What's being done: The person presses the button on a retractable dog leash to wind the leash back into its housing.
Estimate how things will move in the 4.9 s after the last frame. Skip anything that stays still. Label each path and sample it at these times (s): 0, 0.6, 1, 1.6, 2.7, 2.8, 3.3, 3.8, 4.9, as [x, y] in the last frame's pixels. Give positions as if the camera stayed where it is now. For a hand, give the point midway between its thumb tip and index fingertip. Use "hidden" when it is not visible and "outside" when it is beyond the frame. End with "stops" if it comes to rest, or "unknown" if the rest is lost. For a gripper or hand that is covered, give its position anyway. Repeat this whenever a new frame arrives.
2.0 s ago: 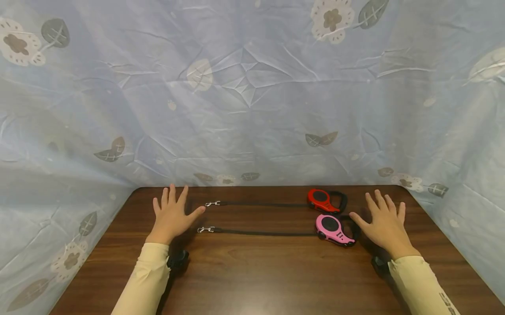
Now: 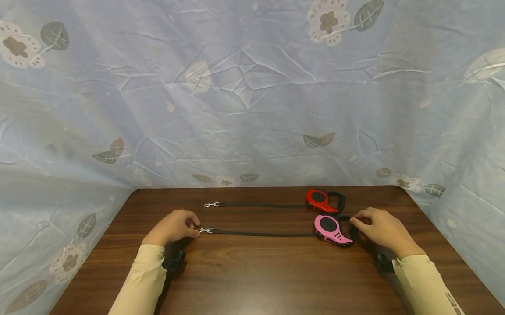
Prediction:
pink retractable dog leash: [331, 229] [330, 229] [330, 229] [331, 229] [330, 227] [331, 227] [331, 227] [332, 227] [329, 217]
left hand: [199, 230] [199, 231] [199, 232] [198, 233] [201, 219] [202, 215] [205, 203] [208, 197] [205, 198]
right hand: [349, 220] [344, 230] [342, 236] [341, 242] [338, 242] [338, 241] [339, 242] [342, 243] [337, 223]

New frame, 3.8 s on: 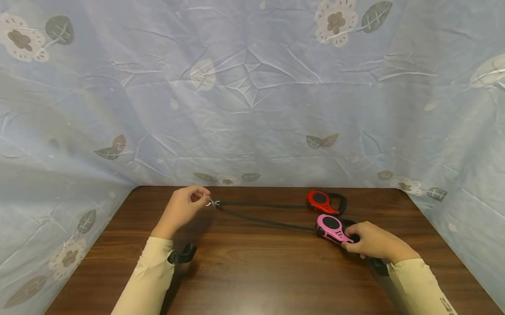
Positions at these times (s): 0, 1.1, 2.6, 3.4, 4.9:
pink retractable dog leash: [334, 228] [331, 218] [342, 196] [354, 183] [358, 181]
left hand: [210, 196] [207, 197] [203, 189] [205, 191] [201, 187]
right hand: [343, 245] [339, 224] [348, 214] [354, 203] [359, 200]

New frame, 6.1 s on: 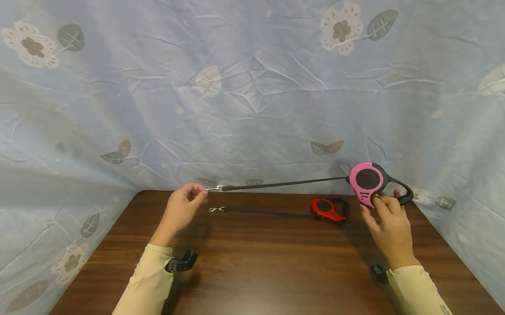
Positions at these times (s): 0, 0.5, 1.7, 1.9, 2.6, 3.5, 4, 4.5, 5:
pink retractable dog leash: [371, 183] [366, 184] [374, 184] [373, 184] [366, 187] [356, 190] [353, 191] [347, 193] [344, 195]
right hand: [366, 202] [363, 207] [369, 209] [368, 208] [364, 207] [357, 210] [353, 211] [349, 215] [347, 217]

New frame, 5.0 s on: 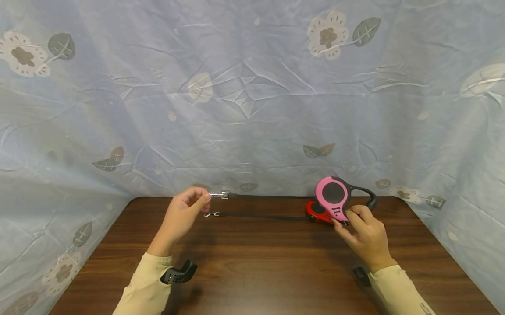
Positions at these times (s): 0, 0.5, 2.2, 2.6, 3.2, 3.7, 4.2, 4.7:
pink retractable dog leash: [336, 197] [331, 198] [319, 203] [317, 203] [313, 204] [308, 206] [304, 208] [299, 212]
left hand: [210, 196] [212, 198] [223, 205] [226, 206] [230, 207] [233, 210] [238, 213] [243, 217]
right hand: [339, 218] [334, 218] [324, 222] [322, 221] [319, 223] [314, 225] [311, 227] [306, 230]

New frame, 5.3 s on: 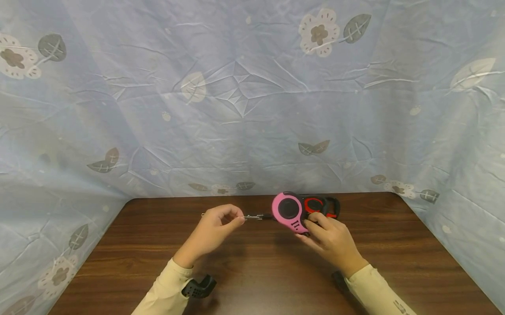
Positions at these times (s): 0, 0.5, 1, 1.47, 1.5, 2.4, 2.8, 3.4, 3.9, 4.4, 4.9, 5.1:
pink retractable dog leash: [291, 212] [291, 212] [289, 213] [285, 224] [285, 225] [282, 240] [282, 242] [282, 243] [284, 244] [284, 247] stops
left hand: [244, 219] [245, 220] [244, 223] [245, 234] [245, 235] [245, 244] [246, 245] [246, 245] [243, 245] [241, 246] [241, 251] [241, 250]
right hand: [299, 229] [299, 230] [297, 233] [295, 244] [296, 245] [293, 254] [293, 255] [293, 256] [295, 257] [293, 267] stops

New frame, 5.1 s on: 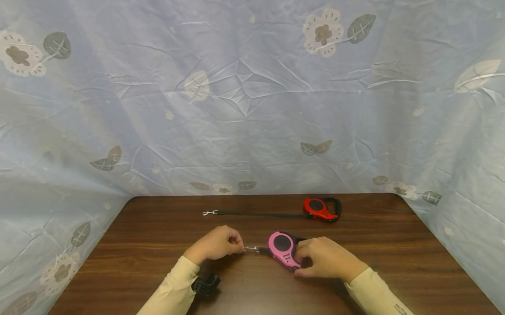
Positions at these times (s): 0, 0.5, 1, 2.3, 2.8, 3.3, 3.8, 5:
left hand: [242, 249] [242, 239] [236, 217] [220, 220] [218, 220] [219, 220] [218, 219] [211, 231]
right hand: [295, 269] [295, 267] [299, 255] [324, 211] [326, 220] [326, 222] stops

